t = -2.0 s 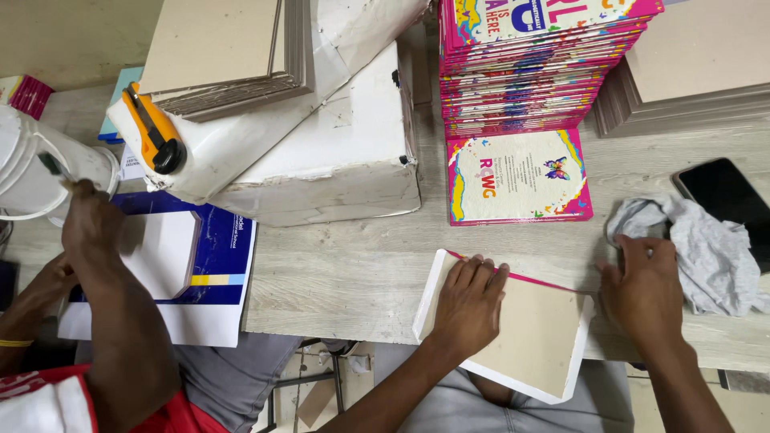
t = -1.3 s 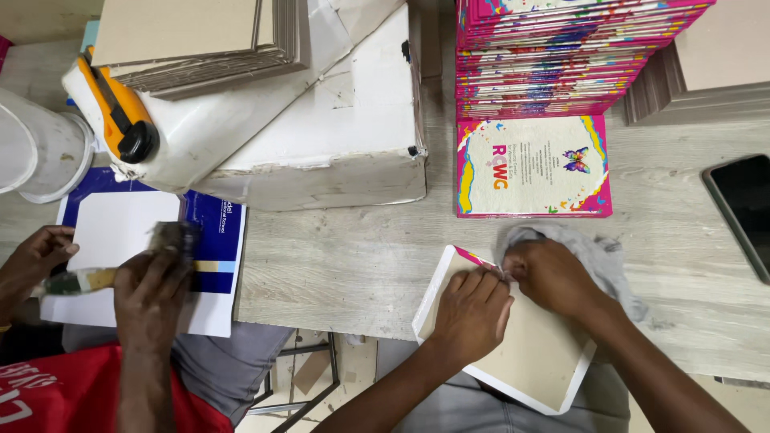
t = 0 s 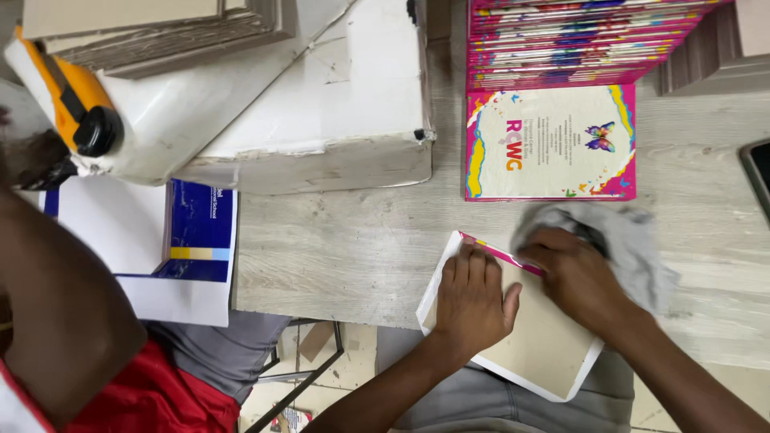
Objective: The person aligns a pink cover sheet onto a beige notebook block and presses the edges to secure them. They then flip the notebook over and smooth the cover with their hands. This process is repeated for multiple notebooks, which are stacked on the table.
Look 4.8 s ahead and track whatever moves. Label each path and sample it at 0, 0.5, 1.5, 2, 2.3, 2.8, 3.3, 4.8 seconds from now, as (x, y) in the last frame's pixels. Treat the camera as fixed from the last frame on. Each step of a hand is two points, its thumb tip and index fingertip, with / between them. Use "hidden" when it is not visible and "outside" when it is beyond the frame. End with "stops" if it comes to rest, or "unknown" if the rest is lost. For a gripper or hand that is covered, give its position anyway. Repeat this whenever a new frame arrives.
beige board with pink cover sheet: (510, 315) (513, 319) (503, 333) (500, 323) (492, 332) (515, 332) (518, 291) (518, 326)
grey cloth rag: (604, 250) (631, 270) (749, 303) (749, 303) (749, 303) (749, 303) (749, 303) (619, 256)
left hand: (519, 291)/(493, 268) (517, 291)/(485, 267) (503, 337)/(475, 289) (507, 392)/(509, 390) (462, 370)/(461, 340) (482, 291)/(491, 280) (472, 239)/(475, 224) (505, 299)/(524, 278)
right hand: (546, 279)/(521, 263) (559, 282)/(546, 284) (525, 313)/(537, 277) (520, 307)/(537, 272) (524, 333)/(550, 320) (544, 305)/(535, 265) (570, 276)/(576, 245) (588, 297)/(578, 301)

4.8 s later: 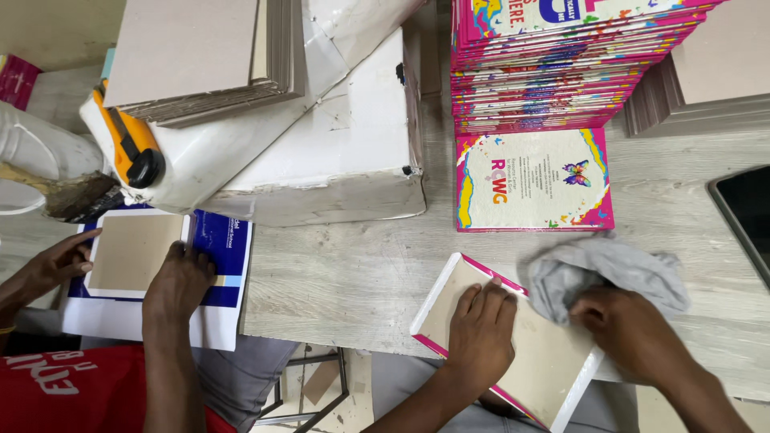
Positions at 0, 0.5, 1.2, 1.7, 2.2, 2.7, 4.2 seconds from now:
beige board with pink cover sheet: (511, 343) (509, 340) (506, 337) (499, 328) (510, 335) stops
grey cloth rag: (604, 274) (607, 272) (597, 266) (515, 236) (663, 297) (711, 266) (711, 266)
left hand: (498, 317)/(514, 296) (498, 314)/(510, 278) (504, 311)/(484, 263) (489, 299)/(475, 282) (481, 297)/(476, 288) (509, 385)/(496, 386) (546, 376)/(537, 406)
right hand: (581, 316)/(572, 320) (583, 311)/(575, 320) (561, 302)/(554, 306) (480, 256)/(478, 262) (617, 322)/(606, 327) (562, 431)/(563, 412) (569, 387)/(539, 425)

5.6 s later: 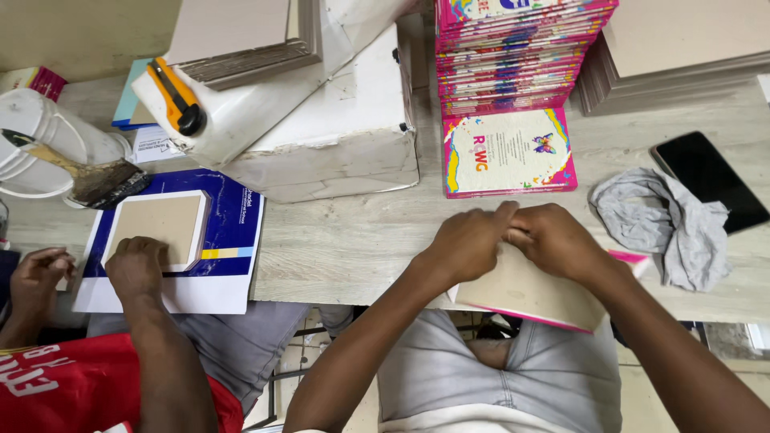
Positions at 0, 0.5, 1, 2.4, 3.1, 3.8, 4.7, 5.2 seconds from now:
beige board with pink cover sheet: (535, 285) (508, 245) (507, 242) (555, 298) (593, 323) (614, 342) (641, 319) (590, 330)
left hand: (493, 250)/(510, 209) (492, 242)/(488, 207) (492, 221)/(483, 205) (499, 255)/(471, 278) (534, 289)/(535, 271) (553, 284)/(554, 292) (558, 275)/(549, 291) (551, 260)/(546, 274)
right hand: (500, 234)/(506, 234) (497, 241)/(513, 210) (532, 285)/(523, 275) (623, 269)/(600, 277) (555, 300)/(545, 309) (565, 303)/(556, 308) (565, 297)/(556, 296) (553, 270)/(574, 298)

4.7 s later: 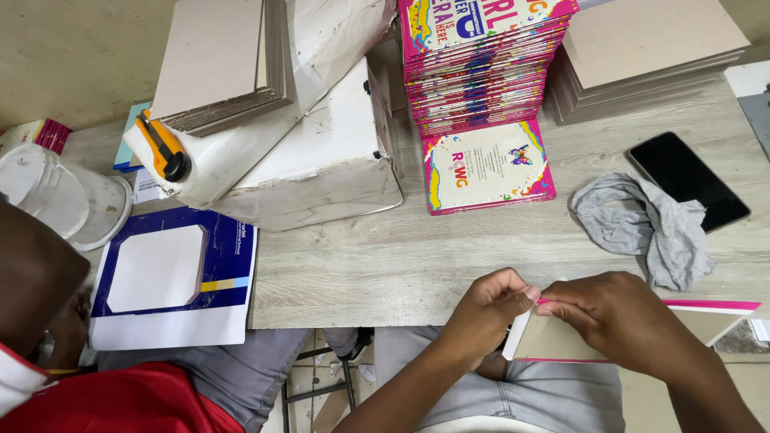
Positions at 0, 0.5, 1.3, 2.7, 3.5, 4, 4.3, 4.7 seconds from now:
beige board with pink cover sheet: (614, 332) (566, 345) (535, 296) (496, 310) (483, 319) (494, 288) stops
left hand: (536, 290)/(529, 307) (530, 275)/(526, 289) (478, 259)/(485, 278) (462, 249)/(461, 262) (450, 241)/(422, 258) (470, 251)/(455, 224) (504, 259)/(487, 242) (498, 258)/(487, 229)
right hand: (547, 310)/(540, 309) (534, 285)/(556, 311) (622, 231)/(594, 217) (564, 258)/(544, 242) (546, 263)/(534, 261) (520, 227)/(521, 221) (506, 247)/(516, 228) (503, 250)/(510, 225)

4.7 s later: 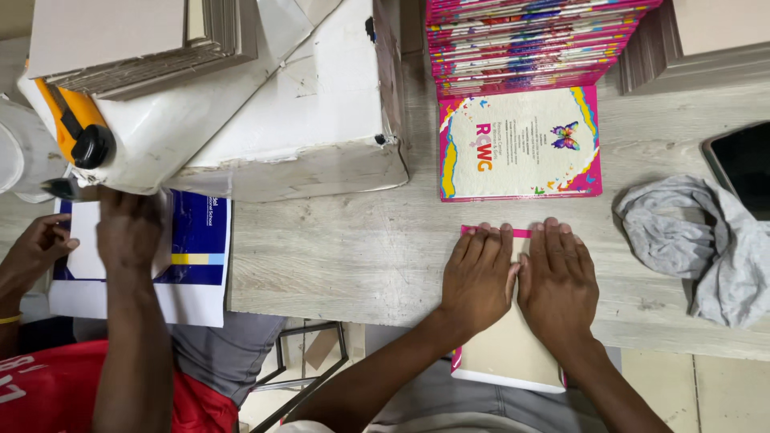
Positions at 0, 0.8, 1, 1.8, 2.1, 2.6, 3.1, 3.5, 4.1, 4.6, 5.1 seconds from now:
beige board with pink cover sheet: (510, 307) (460, 309) (457, 309) (453, 304) (457, 307) (456, 313) (458, 315) (458, 313) (475, 319) (515, 374) (503, 385)
grey cloth rag: (695, 243) (561, 231) (582, 268) (575, 268) (530, 221) (653, 283) (685, 240) (659, 243) stops
left hand: (518, 267)/(509, 230) (494, 290)/(504, 267) (486, 285)/(492, 264) (495, 289)/(492, 267) (494, 287)/(491, 267) (484, 290)/(480, 270) (472, 280)/(466, 257) (474, 278)/(467, 250) (479, 253)/(439, 213) (478, 272)/(509, 288) (457, 296)/(485, 291)
right hand: (526, 258)/(538, 228) (518, 244)/(508, 239) (547, 302)/(549, 313) (548, 299)/(543, 304) (496, 239)/(493, 244) (606, 305)/(606, 296) (639, 258)/(652, 247) (627, 282)/(609, 277) (509, 331)/(504, 343) (575, 347)/(557, 306) (570, 333)/(554, 340)

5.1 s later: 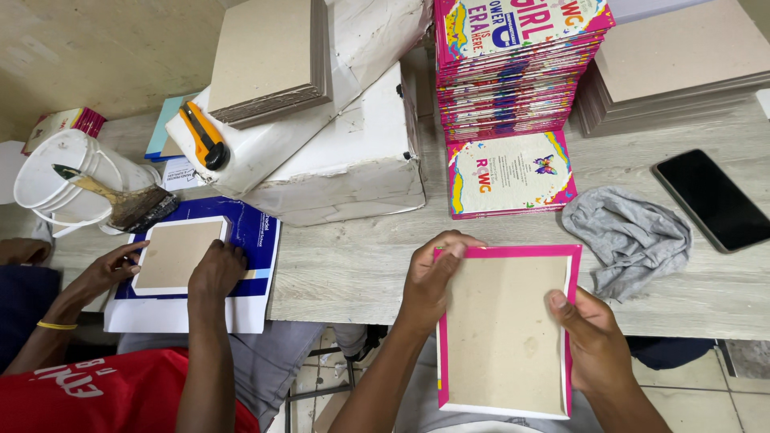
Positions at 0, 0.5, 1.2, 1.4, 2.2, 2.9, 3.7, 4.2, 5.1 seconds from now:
beige board with pink cover sheet: (505, 330) (467, 292) (515, 342) (518, 347) (530, 358) (526, 371) (531, 346) (509, 351) (509, 370)
left hand: (463, 243)/(483, 244) (397, 236)/(407, 226) (479, 298)/(465, 328) (466, 304)/(484, 302) (486, 308)/(484, 282) (514, 309)/(516, 312) (420, 255)/(480, 273) (487, 307)/(497, 315) (506, 329)/(504, 336)
right hand: (556, 292)/(546, 305) (541, 321)/(514, 330) (569, 294)/(584, 252) (573, 298)/(554, 318) (555, 308)/(586, 336) (525, 322)/(531, 339) (593, 297)/(589, 324) (581, 304)/(557, 297) (526, 326)/(525, 331)

